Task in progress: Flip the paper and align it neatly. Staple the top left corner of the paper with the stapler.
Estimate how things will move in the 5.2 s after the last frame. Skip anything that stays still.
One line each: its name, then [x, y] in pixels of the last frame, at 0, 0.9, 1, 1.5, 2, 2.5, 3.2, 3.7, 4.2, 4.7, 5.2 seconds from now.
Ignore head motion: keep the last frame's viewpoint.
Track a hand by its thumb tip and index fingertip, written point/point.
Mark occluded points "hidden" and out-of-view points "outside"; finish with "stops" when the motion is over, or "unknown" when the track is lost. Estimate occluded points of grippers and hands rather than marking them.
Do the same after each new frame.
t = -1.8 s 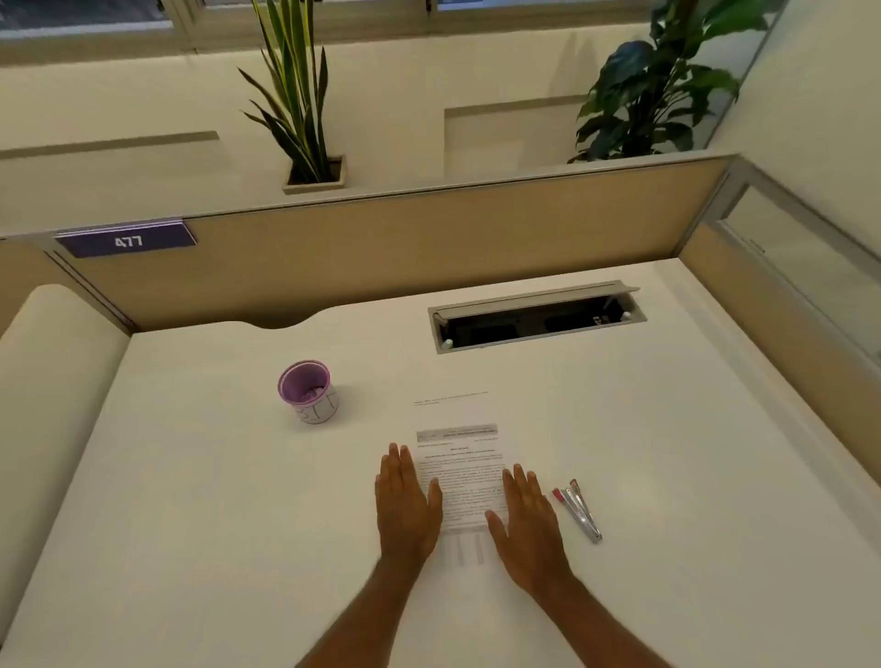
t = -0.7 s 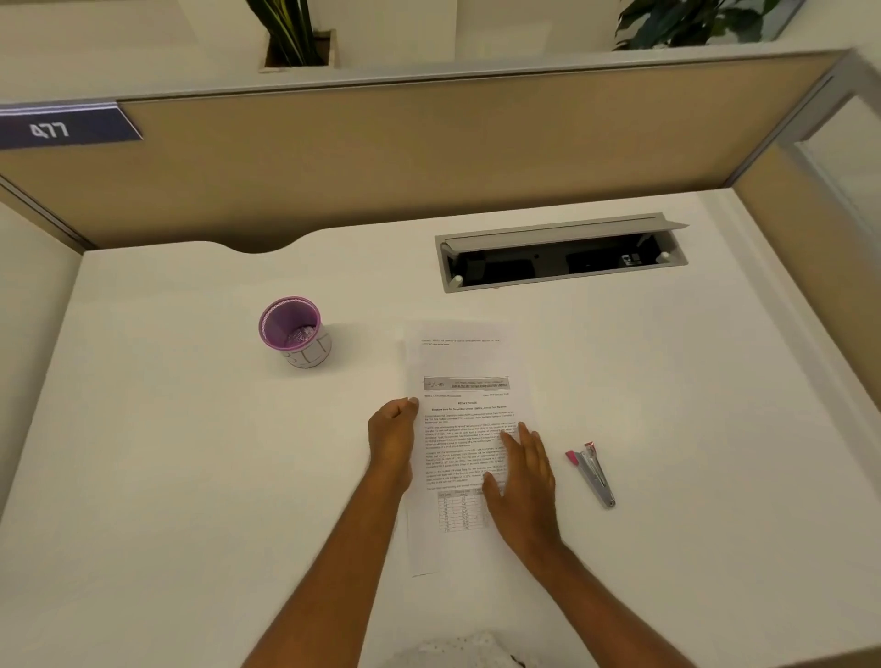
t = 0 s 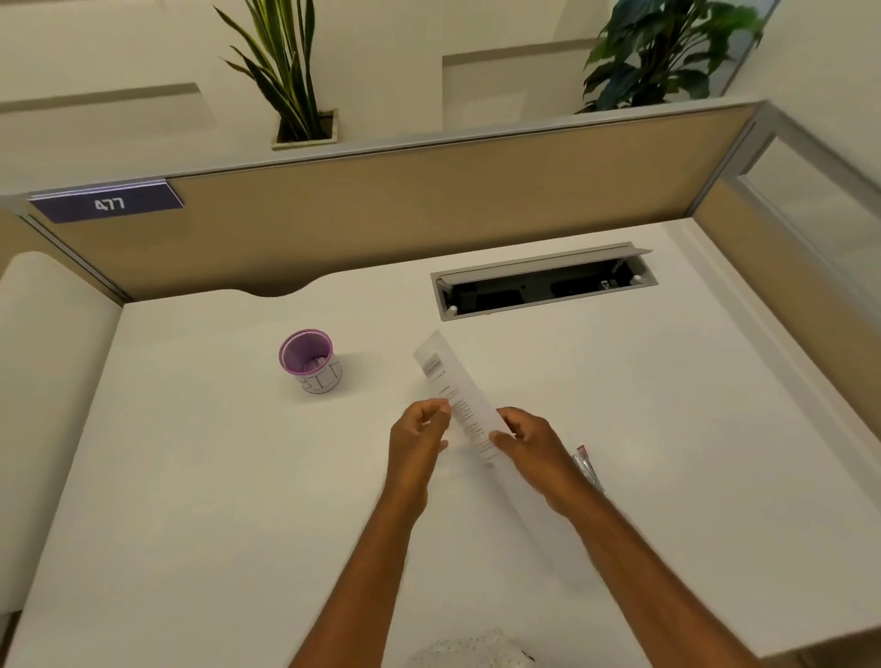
stack of printed paper sheets: [490, 448] [490, 490] [486, 502] [489, 525] [487, 527] [518, 504] [540, 490] [546, 476] [543, 470] stops
silver and pink stapler: [588, 468] [588, 468] [588, 468] [588, 468] [574, 442] [546, 391] [527, 434] [524, 455] [502, 458] stops
left hand: [450, 406]/[447, 402] [453, 445]/[435, 452] [449, 458]/[429, 464] [446, 475]/[430, 474] [449, 476]/[435, 473] [468, 455]/[460, 459] [472, 451]/[471, 459] stops
right hand: [494, 433]/[482, 419] [523, 404]/[519, 390] [554, 411]/[550, 396] [583, 457]/[594, 443] [584, 430]/[584, 438] [571, 386]/[564, 384] [522, 435]/[541, 397] [510, 451]/[514, 434] [495, 464]/[495, 452] [489, 460]/[495, 454] [485, 460]/[491, 456]

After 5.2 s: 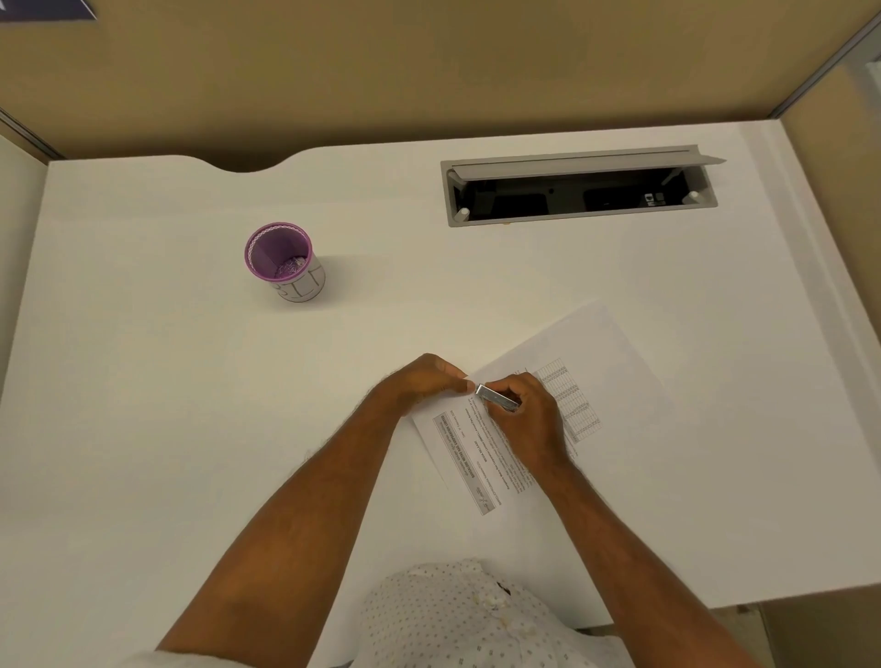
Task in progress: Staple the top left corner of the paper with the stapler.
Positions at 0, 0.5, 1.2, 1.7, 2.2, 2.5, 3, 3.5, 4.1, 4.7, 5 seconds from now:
right hand: [484, 398]/[491, 394] [482, 402]/[489, 396] [490, 399]/[494, 388] [488, 396]/[489, 386] [486, 392]/[488, 379] [494, 375]/[493, 374] [496, 399]/[496, 386] [491, 402]/[492, 390] [493, 404]/[492, 390] [490, 397]/[488, 380] [486, 388]/[490, 376]

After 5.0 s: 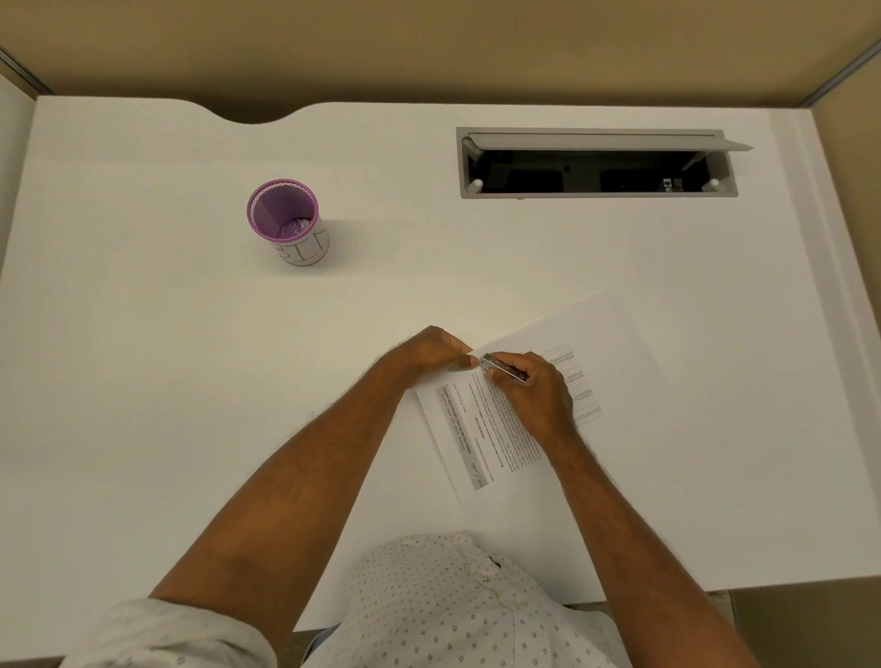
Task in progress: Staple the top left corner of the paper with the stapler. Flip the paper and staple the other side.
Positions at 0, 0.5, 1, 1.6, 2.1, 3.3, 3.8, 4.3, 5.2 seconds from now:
stack of printed paper sheets: [542, 393] [540, 396] [519, 419] [499, 426] [517, 417] [481, 406] [509, 399] [521, 397] [520, 395]
silver and pink stapler: [505, 368] [519, 354] [557, 314] [560, 339] [582, 356] [569, 346] [571, 330] [484, 387] [481, 379]
left hand: [476, 360]/[472, 368] [477, 365]/[470, 373] [479, 364]/[476, 371] [474, 351]/[485, 349] [516, 338]/[520, 313] [407, 357]/[422, 364] [439, 353]/[448, 349] [453, 359]/[460, 363] [450, 357]/[457, 363]
right hand: [490, 366]/[494, 355] [511, 342]/[509, 342] [560, 321]/[553, 300] [564, 344]/[556, 336] [542, 367]/[539, 355] [574, 364]/[589, 335] [570, 338]/[569, 329] [473, 389]/[482, 382] [471, 375]/[478, 370]

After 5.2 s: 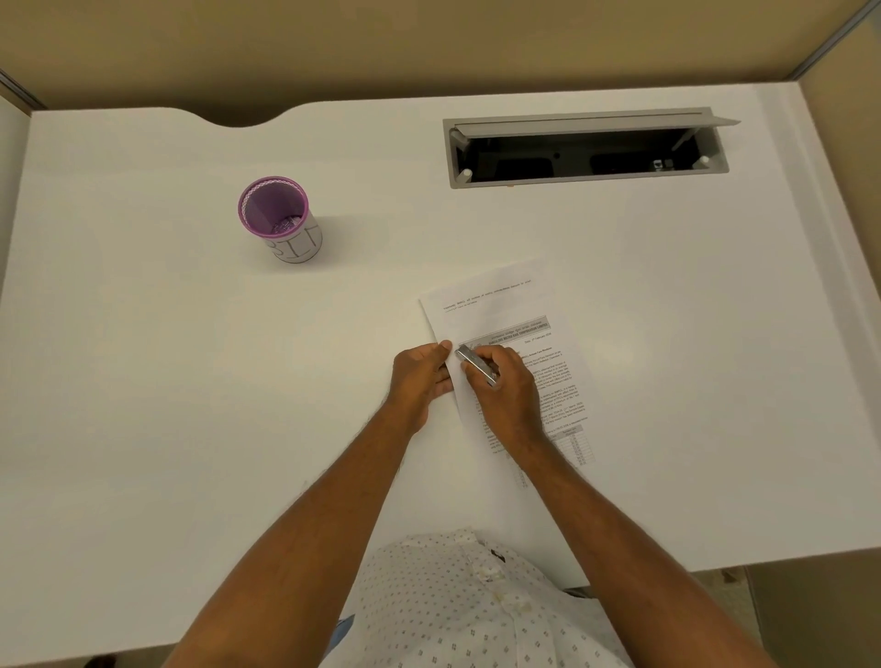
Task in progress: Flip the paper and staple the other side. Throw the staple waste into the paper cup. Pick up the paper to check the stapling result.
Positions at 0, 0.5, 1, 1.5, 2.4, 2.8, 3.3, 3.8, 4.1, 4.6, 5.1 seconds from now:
stack of printed paper sheets: [520, 381] [519, 385] [519, 386] [513, 401] stops
silver and pink stapler: [478, 364] [481, 361] [498, 356] [548, 363] [542, 376] [542, 376] [542, 376] hidden hidden hidden [538, 357]
left hand: [447, 345]/[454, 351] [447, 346]/[455, 351] [448, 346]/[457, 351] [450, 331]/[444, 353] [459, 384]/[434, 339] [459, 383]/[435, 339] [394, 329]/[373, 299] [317, 233]/[238, 211] [309, 217]/[245, 199] [310, 227]/[238, 204] [482, 380]/[460, 335]
right hand: [468, 361]/[475, 356] [470, 355]/[475, 354] [488, 352]/[493, 343] [539, 381]/[554, 353] [466, 338]/[464, 334] [464, 331]/[469, 331] [439, 297]/[438, 307] [297, 184]/[298, 189] [279, 192]/[287, 180] [299, 186]/[301, 184] [522, 365]/[542, 340]

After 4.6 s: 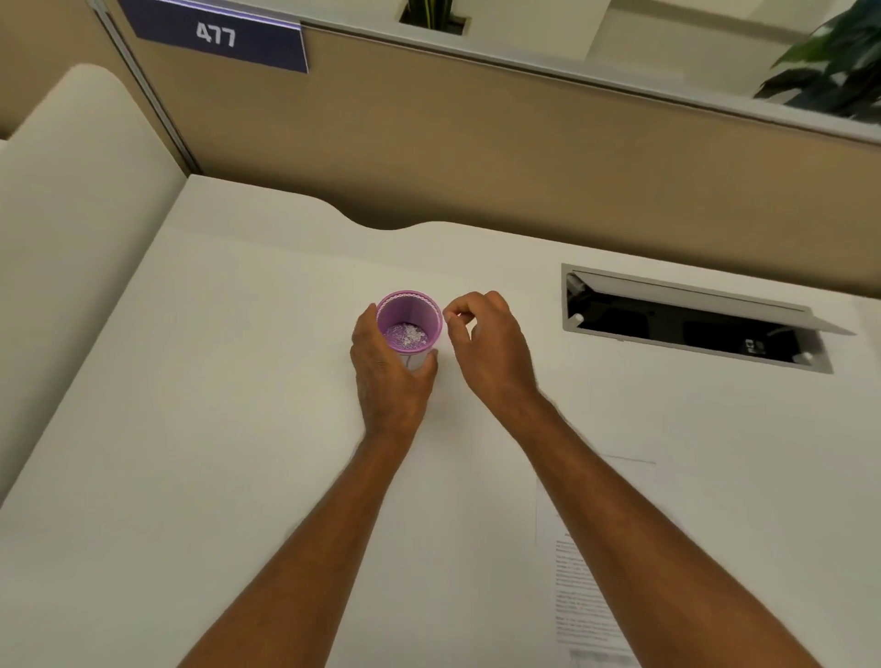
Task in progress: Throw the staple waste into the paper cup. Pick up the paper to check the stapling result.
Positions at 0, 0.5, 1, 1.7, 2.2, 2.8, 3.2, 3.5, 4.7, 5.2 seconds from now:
stack of printed paper sheets: [595, 585] [595, 585] [595, 585] [595, 585] [596, 582] [601, 581] [608, 585] [650, 531] [676, 490] [669, 483]
silver and pink stapler: hidden [654, 547] [721, 555] [747, 561] stops
left hand: [437, 348]/[374, 311] [590, 562]/[569, 499] [600, 592]/[582, 527] [600, 590]/[585, 527] [599, 591]/[584, 527] [598, 590]/[585, 526] [606, 567]/[563, 501] [631, 505]/[609, 474] [664, 466]/[691, 456] [654, 466]/[673, 450]
right hand: [452, 316]/[451, 312] [635, 552]/[659, 527] [722, 583]/[735, 560] [681, 608]/[708, 589] [657, 574]/[694, 576] [646, 570]/[671, 568] [686, 579]/[684, 569] [761, 570]/[756, 547] [781, 515]/[797, 488] [765, 520]/[771, 489]

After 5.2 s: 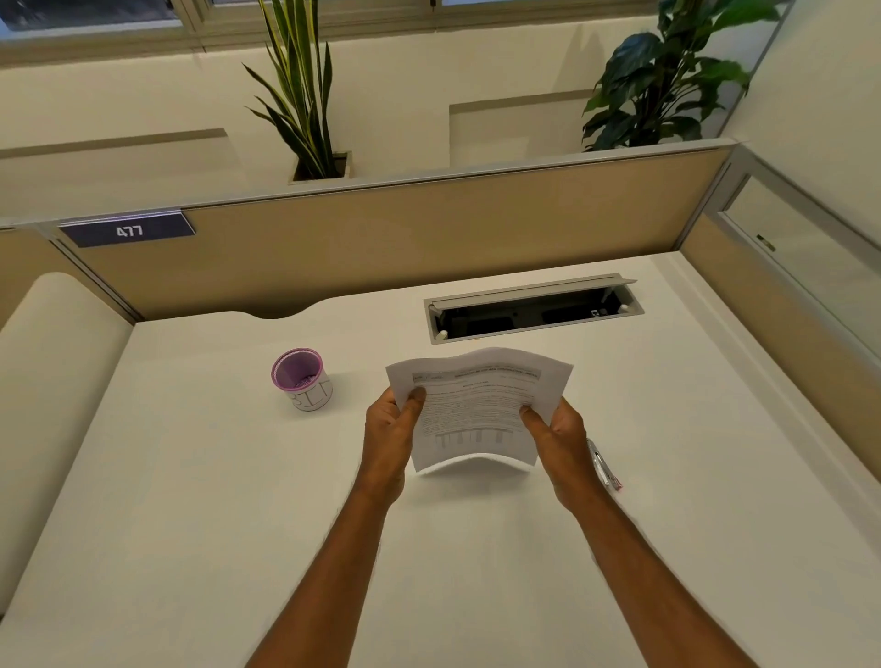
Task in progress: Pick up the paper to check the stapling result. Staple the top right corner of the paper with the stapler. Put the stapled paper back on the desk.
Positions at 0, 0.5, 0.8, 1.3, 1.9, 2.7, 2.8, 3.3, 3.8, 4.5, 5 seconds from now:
stack of printed paper sheets: [475, 410] [468, 427] [454, 500] [463, 514] [448, 505] [450, 514] [447, 511] [453, 485] [458, 486] [442, 430] [433, 430]
silver and pink stapler: [604, 467] [604, 467] [598, 467] [591, 433] [486, 412] [485, 427] [486, 424] [569, 476] [562, 507] [590, 515] [590, 515]
left hand: [418, 390]/[428, 377] [401, 375]/[417, 381] [424, 418]/[425, 445] [429, 433]/[431, 458] [442, 435]/[446, 452] [446, 438]/[449, 451] [446, 436]/[448, 452] [394, 429]/[412, 442] [400, 427]/[418, 436] [392, 437]/[393, 441] [386, 451]/[380, 461]
right hand: [524, 409]/[525, 388] [536, 434]/[534, 416] [578, 490]/[617, 477] [574, 430]/[591, 417] [467, 433]/[465, 395] [468, 432]/[470, 422] [469, 430]/[470, 410] [556, 491]/[571, 468] [556, 518]/[564, 487] [500, 440]/[504, 422] [487, 443]/[488, 411]

